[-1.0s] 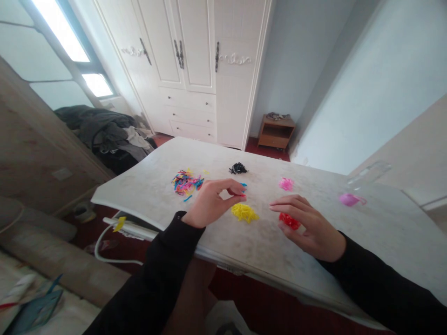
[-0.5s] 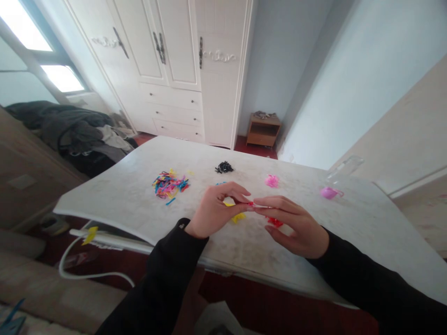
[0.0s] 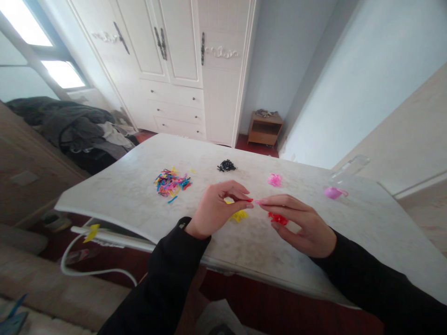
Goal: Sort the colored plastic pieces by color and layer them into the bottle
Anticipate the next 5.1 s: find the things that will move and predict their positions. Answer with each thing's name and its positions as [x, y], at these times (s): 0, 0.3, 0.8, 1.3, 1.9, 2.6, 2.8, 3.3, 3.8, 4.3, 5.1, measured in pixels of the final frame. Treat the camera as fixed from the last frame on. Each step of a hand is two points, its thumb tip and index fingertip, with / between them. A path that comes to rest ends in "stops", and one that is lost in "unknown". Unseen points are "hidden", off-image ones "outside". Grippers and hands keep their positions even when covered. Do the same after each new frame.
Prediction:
small pink plastic piece: [257, 202] [284, 170] hidden hidden hidden hidden hidden hidden hidden hidden hidden
small red plastic piece: [250, 200] [237, 184] [241, 192] [254, 204] [284, 205] hidden hidden hidden hidden hidden hidden
left hand: [258, 206]/[249, 198] [242, 188]/[232, 187] [242, 193]/[240, 192] [251, 206]/[254, 204] [253, 207]/[251, 206] [251, 204]/[252, 208] [233, 191]/[236, 194] [184, 186]/[184, 181] [184, 185]/[184, 186] [180, 183]/[183, 185] [179, 185]/[181, 185]
right hand: [273, 222]/[257, 208] [288, 183]/[281, 174] [283, 184]/[279, 181] [271, 229]/[254, 209] [286, 200]/[284, 208] [279, 203]/[281, 210] [280, 201]/[278, 205] [279, 201]/[274, 199] [277, 203]/[273, 201] [276, 205]/[273, 205] [275, 206]/[274, 209]

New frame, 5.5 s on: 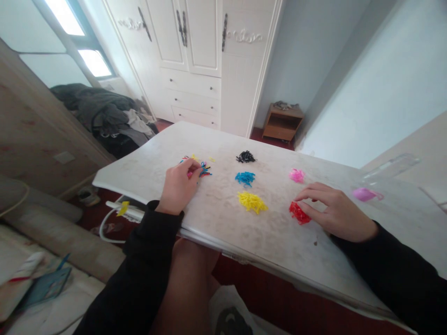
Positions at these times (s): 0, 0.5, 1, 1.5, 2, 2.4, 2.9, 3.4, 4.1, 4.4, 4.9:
pinch of blue plastic pieces: hidden hidden [207, 168] [270, 191] [297, 204] [256, 172] [247, 173] hidden hidden hidden hidden
small black plastic piece: hidden hidden hidden hidden [299, 206] [294, 201] [295, 201] [297, 204] [239, 153] hidden hidden
left hand: [200, 170]/[201, 171] [199, 171]/[201, 171] [204, 171]/[208, 169] [267, 193]/[269, 193] [294, 206]/[296, 211] [254, 173]/[255, 177] [246, 173]/[247, 175] [295, 211]/[297, 211] [238, 157]/[241, 153] [230, 154]/[235, 152] [178, 163]/[183, 158]
right hand: [299, 203]/[296, 206] [299, 204]/[297, 207] [299, 204]/[296, 207] [295, 211]/[294, 211] [298, 209]/[299, 211] [301, 204]/[305, 209] [302, 203]/[304, 209] [301, 205]/[302, 210] [302, 204]/[299, 208] [304, 206]/[299, 210] [303, 209]/[297, 213]

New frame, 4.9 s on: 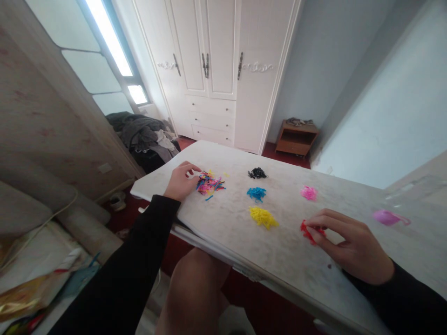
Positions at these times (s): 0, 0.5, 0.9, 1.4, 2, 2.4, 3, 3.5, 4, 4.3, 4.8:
small black plastic piece: hidden hidden hidden hidden [262, 214] [270, 211] [271, 207] [268, 215] [265, 215] [273, 194] hidden
left hand: [198, 178]/[202, 174] [200, 178]/[200, 179] [196, 176]/[198, 175] [199, 174]/[198, 175] [262, 212]/[256, 212] [262, 213]/[258, 212] [257, 205]/[266, 201] [264, 214]/[268, 219] [259, 212]/[262, 212] [251, 210]/[257, 209] [254, 214]/[259, 213]
right hand: [312, 228]/[307, 231] [310, 230]/[305, 231] [309, 232]/[304, 234] [305, 236]/[301, 239] [268, 242]/[257, 224] [277, 241]/[267, 217] [278, 239]/[268, 212] [277, 242]/[263, 218] [274, 237]/[262, 224] [277, 208]/[273, 200] [254, 177]/[253, 177]

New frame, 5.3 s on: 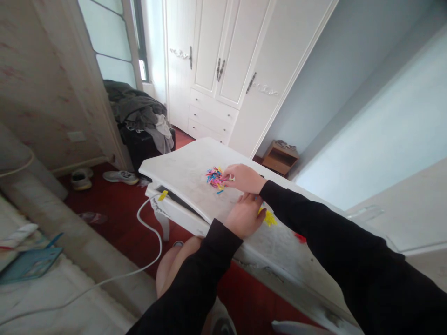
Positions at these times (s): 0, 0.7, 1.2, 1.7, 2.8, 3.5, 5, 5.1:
pinch of mixed colored plastic pieces: hidden hidden hidden [222, 177] [255, 190] [265, 206] stops
left hand: [264, 210]/[266, 200] [269, 217]/[264, 199] [270, 219]/[267, 199] [269, 219]/[264, 202] [254, 186]/[255, 188] [266, 201]/[264, 205] stops
right hand: [224, 182]/[223, 181] [217, 182]/[217, 183] [222, 181]/[219, 181] [224, 178]/[222, 181] [257, 189]/[255, 193] [271, 208]/[267, 208] [308, 201]/[306, 202] [306, 201]/[303, 200]

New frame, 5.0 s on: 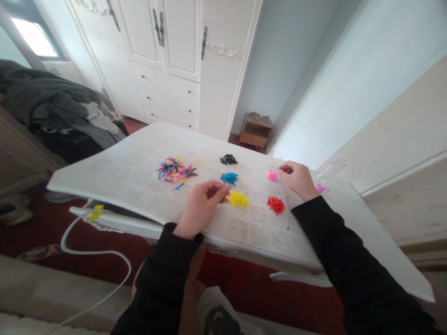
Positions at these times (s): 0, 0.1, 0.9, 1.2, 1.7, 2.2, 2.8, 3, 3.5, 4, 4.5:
pinch of mixed colored plastic pieces: [228, 193] [228, 191] [228, 193] [229, 191] [230, 191] [233, 196] [234, 199] [234, 198] [234, 198] [233, 196] [230, 193]
small red plastic piece: hidden hidden hidden hidden hidden hidden hidden [237, 197] [271, 190] [277, 197] hidden
left hand: [231, 188]/[229, 192] [230, 189]/[229, 193] [234, 189]/[231, 193] [232, 189]/[230, 192] [235, 195]/[229, 189] [238, 201]/[234, 196] [238, 203]/[235, 193] [238, 202]/[234, 191] [239, 202]/[229, 197] [238, 202]/[229, 198] [237, 198]/[226, 197]
right hand: [279, 171]/[278, 173] [276, 172]/[274, 172] [247, 204]/[237, 205] [277, 174]/[274, 174] [270, 177]/[267, 178] [248, 220]/[232, 204] [247, 221]/[231, 202] [247, 218]/[231, 201] [290, 170]/[273, 192] [281, 173]/[282, 201] [283, 172]/[277, 195]

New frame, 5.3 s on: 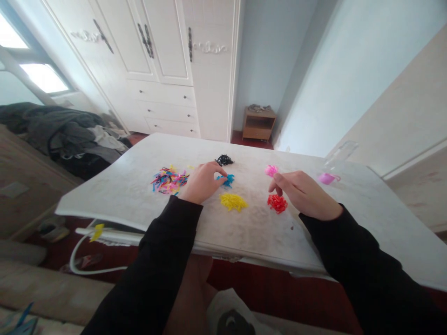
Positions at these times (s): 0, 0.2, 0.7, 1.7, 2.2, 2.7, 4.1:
pinch of pink and yellow plastic pieces: hidden hidden hidden hidden [161, 180] [187, 192] [228, 190]
left hand: [227, 178]/[228, 179] [226, 180]/[228, 174] [229, 182]/[231, 176] [175, 186]/[171, 187] [164, 182]/[162, 184] [191, 197]/[187, 198] [231, 195]/[225, 197]
right hand: [272, 174]/[271, 196] [272, 173]/[270, 196] [268, 176]/[268, 198] [268, 179]/[267, 198] [267, 179]/[267, 198] [257, 196]/[266, 206] [246, 197]/[249, 195]

